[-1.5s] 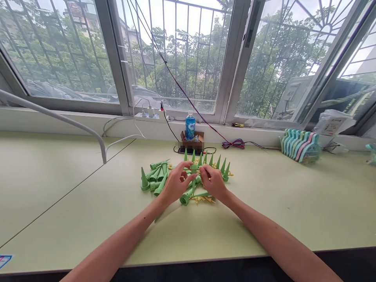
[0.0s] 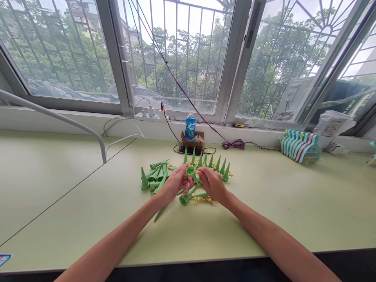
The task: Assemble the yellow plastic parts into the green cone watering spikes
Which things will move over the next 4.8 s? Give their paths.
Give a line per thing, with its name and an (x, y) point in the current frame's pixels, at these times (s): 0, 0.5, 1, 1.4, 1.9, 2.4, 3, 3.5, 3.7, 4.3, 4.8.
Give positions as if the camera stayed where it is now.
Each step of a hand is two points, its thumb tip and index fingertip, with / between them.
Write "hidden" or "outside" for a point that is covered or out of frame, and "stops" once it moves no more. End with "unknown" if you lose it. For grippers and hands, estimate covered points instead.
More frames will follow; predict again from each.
left hand: (190, 163)/(195, 169) (191, 165)/(194, 169) (196, 173)/(193, 163) (196, 177)/(194, 163) (196, 177)/(195, 164) (197, 176)/(193, 162) (196, 177)/(194, 163) (190, 165)/(189, 163) (187, 162)/(189, 167) (192, 165)/(192, 171) (196, 172)/(192, 167)

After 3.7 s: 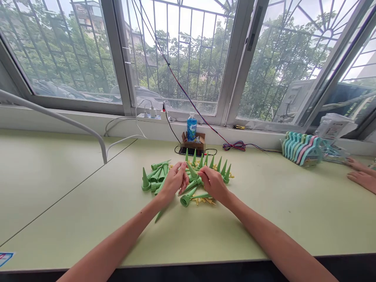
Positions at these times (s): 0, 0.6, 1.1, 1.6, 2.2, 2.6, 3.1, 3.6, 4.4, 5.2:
left hand: (188, 163)/(190, 168) (193, 166)/(193, 172) (197, 173)/(193, 168) (197, 172)/(194, 167) (197, 174)/(195, 167) (198, 175)/(195, 169) (190, 163)/(192, 170) (193, 166)/(196, 172) (197, 172)/(194, 165) (197, 173)/(194, 165)

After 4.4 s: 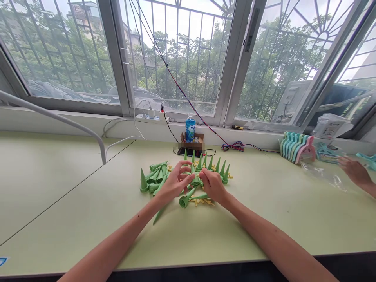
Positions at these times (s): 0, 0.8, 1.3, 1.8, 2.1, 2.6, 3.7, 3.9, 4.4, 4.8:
left hand: (195, 173)/(193, 165) (195, 173)/(192, 166) (191, 166)/(193, 174) (194, 173)/(192, 171) (196, 176)/(193, 169) (193, 170)/(191, 167) (190, 165)/(195, 171) (190, 165)/(195, 169) (192, 169)/(193, 169) (196, 175)/(193, 165)

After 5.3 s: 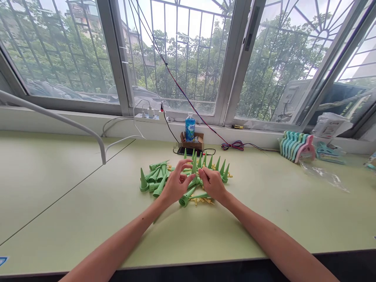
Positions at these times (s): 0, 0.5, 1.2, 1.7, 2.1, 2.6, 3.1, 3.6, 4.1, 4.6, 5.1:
green cone watering spike: (194, 169) (190, 172) (192, 176) (193, 175) (192, 174) (195, 173) (193, 174) (191, 174) (191, 174) stops
left hand: (195, 174)/(193, 163) (188, 163)/(189, 169) (195, 170)/(193, 170) (198, 176)/(194, 170) (197, 173)/(193, 168) (195, 170)/(193, 166) (187, 162)/(192, 169) (188, 163)/(198, 169) (189, 164)/(199, 169) (191, 166)/(197, 168) (195, 174)/(194, 165)

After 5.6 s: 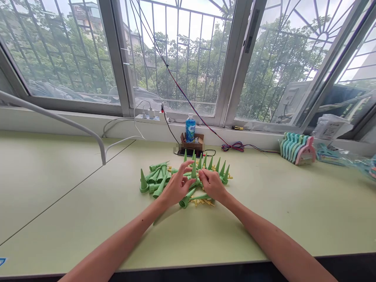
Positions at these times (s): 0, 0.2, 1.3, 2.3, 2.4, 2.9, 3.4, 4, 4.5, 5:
green cone watering spike: (194, 172) (196, 168) (189, 179) (193, 176) (194, 173) (191, 175) (192, 174) (195, 174) (194, 171) (196, 170)
left hand: (196, 179)/(195, 163) (196, 176)/(193, 162) (193, 169)/(192, 172) (195, 174)/(192, 166) (194, 171)/(192, 166) (189, 164)/(192, 177) (191, 166)/(196, 173) (196, 174)/(195, 166) (196, 179)/(194, 161) (190, 167)/(189, 164)

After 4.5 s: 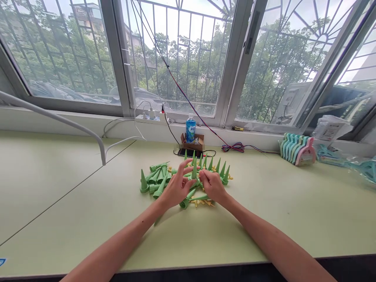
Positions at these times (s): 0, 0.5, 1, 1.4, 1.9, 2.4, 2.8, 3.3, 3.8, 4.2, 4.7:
left hand: (196, 179)/(194, 161) (190, 168)/(189, 165) (194, 170)/(193, 172) (197, 176)/(193, 169) (197, 178)/(193, 172) (187, 164)/(190, 174) (190, 165)/(189, 185) (190, 166)/(191, 179) (193, 170)/(195, 170) (197, 178)/(195, 167) (197, 180)/(194, 163)

